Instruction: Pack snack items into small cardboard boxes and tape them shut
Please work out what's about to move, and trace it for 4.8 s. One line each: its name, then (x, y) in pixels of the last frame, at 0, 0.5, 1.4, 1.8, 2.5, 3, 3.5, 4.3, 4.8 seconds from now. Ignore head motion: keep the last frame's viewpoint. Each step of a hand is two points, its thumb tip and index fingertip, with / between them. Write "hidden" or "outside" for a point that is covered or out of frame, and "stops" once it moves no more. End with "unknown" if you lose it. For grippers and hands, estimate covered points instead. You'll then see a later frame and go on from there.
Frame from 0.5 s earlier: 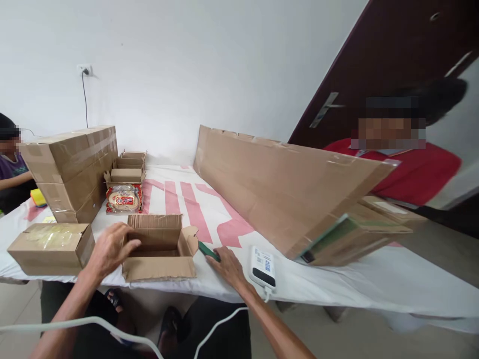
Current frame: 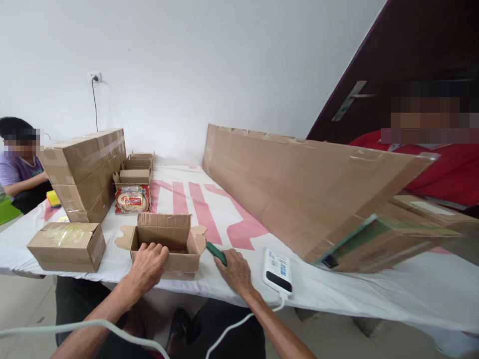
open small cardboard box: (164, 245) (131, 205) (131, 202) (131, 201) (128, 202) stops
green utility knife: (217, 253) (215, 250) (219, 249) (220, 249) (218, 249) (220, 253) (219, 252) (212, 240) (187, 239)
taped small cardboard box: (67, 246) (67, 246) (67, 246) (67, 246) (67, 246) (67, 246) (72, 247) (149, 258) (155, 260)
left hand: (159, 268)/(164, 259) (124, 213)/(129, 209) unknown
right hand: (218, 257)/(220, 258) (218, 256)/(220, 257) (222, 255)/(225, 257) (223, 255)/(225, 257) (222, 256)/(226, 258) (223, 259)/(226, 259) (222, 258)/(226, 257) (212, 245)/(212, 250) (190, 248)/(189, 248)

